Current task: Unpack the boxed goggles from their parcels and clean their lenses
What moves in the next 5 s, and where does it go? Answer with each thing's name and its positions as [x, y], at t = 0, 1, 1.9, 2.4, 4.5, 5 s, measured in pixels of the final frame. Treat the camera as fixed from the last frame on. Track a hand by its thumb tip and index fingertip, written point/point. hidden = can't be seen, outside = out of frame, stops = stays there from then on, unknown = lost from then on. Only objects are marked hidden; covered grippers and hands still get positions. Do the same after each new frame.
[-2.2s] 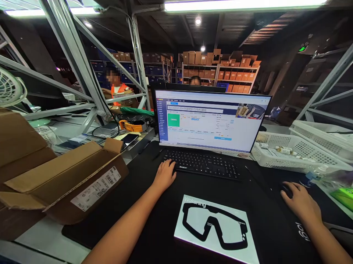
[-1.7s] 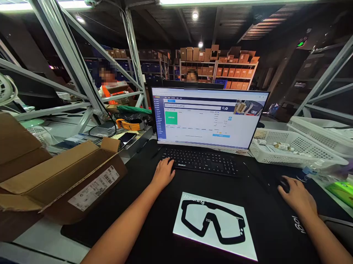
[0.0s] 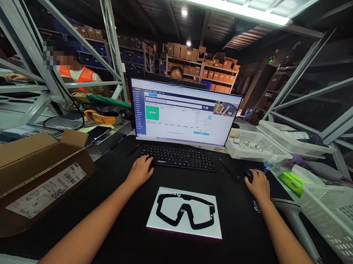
right hand: [247, 176]/[250, 170] [247, 177]/[250, 171] [241, 174]/[241, 167] [206, 233]/[195, 188] unknown

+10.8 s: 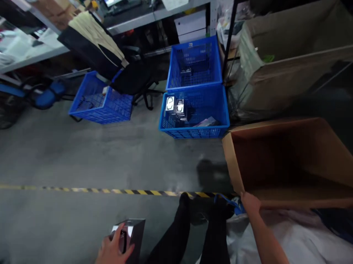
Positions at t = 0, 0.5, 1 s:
white goggles box with black goggles print: [128, 238] outside outside
large empty open cardboard box: [287, 163] [239, 170] [198, 177]
left hand: [131, 239]/[122, 223] outside/[96, 257] outside/[102, 251]

